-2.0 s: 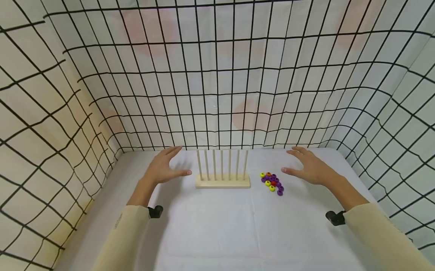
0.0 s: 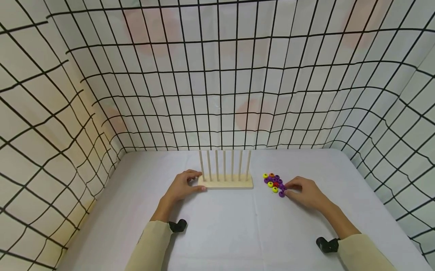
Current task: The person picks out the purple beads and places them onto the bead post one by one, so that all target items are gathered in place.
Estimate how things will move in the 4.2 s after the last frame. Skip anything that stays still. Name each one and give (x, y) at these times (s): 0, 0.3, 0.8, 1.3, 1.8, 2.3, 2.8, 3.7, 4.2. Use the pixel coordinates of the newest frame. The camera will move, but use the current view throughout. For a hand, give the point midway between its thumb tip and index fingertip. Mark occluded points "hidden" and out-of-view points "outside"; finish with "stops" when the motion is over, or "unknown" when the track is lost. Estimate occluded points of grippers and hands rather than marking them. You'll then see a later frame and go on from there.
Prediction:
purple bead: (284, 189) (285, 188) (284, 180) (276, 166) (263, 154) (245, 147) (225, 145) (201, 149) (201, 155)
right hand: (287, 189) (288, 187) (287, 181) (280, 168) (265, 155) (249, 149) (229, 147) (204, 151) (204, 153)

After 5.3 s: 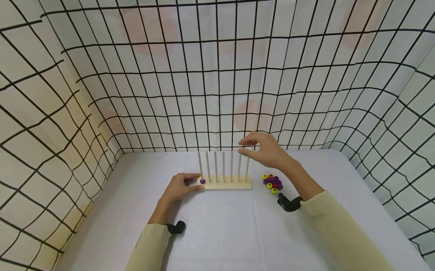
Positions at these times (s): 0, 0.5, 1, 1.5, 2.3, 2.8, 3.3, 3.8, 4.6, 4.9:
purple bead: (280, 187) (280, 187) (280, 187) (280, 187) (281, 186) (280, 186) (281, 186) (280, 182) (272, 165) (269, 159)
right hand: (241, 148) (268, 155) (278, 168) (283, 177) (284, 186) (283, 187) (283, 187) (282, 183) (274, 166) (271, 160)

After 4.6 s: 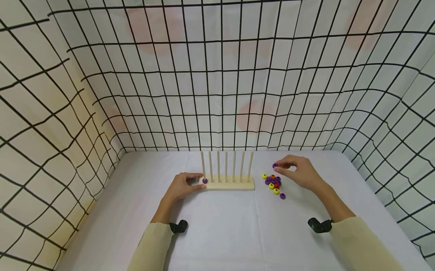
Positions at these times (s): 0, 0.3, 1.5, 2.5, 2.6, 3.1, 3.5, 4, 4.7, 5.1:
purple bead: (275, 166) (272, 160) (235, 143) (209, 144) (205, 146) (202, 150) (202, 153) (205, 178) stops
right hand: (277, 167) (274, 161) (238, 146) (211, 146) (208, 147) (204, 151) (205, 153) (208, 150) (233, 148) (248, 152)

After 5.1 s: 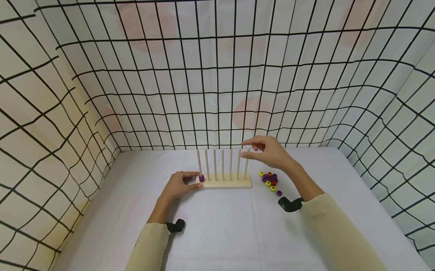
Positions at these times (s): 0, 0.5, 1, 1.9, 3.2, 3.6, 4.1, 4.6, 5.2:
purple bead: (279, 193) (279, 193) (279, 193) (279, 193) (278, 187) (278, 181) (276, 170) (269, 157) (248, 144)
right hand: (245, 150) (266, 162) (278, 174) (281, 192) (281, 189) (280, 183) (278, 172) (270, 158) (250, 147)

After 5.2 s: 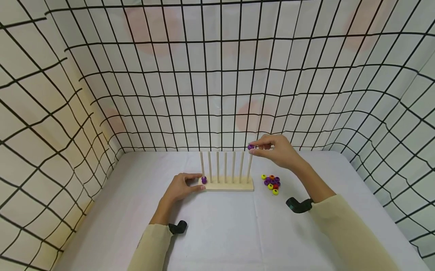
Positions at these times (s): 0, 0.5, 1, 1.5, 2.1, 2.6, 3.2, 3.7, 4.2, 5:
purple bead: (251, 147) (233, 146) (215, 144) (205, 148) (201, 150) (201, 152) (204, 176) stops
right hand: (253, 150) (235, 149) (218, 147) (207, 150) (203, 152) (203, 154) (205, 154) (213, 150) (234, 147) (266, 154)

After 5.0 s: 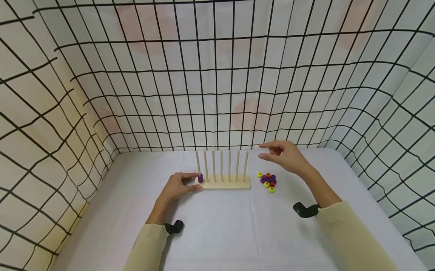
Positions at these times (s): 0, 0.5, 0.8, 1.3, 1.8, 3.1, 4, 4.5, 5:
purple bead: (275, 181) (275, 181) (275, 181) (275, 181) (275, 180) (277, 178) (275, 167) (268, 160) (258, 151)
right hand: (262, 152) (276, 164) (280, 170) (280, 178) (278, 181) (280, 179) (277, 169) (270, 162) (262, 153)

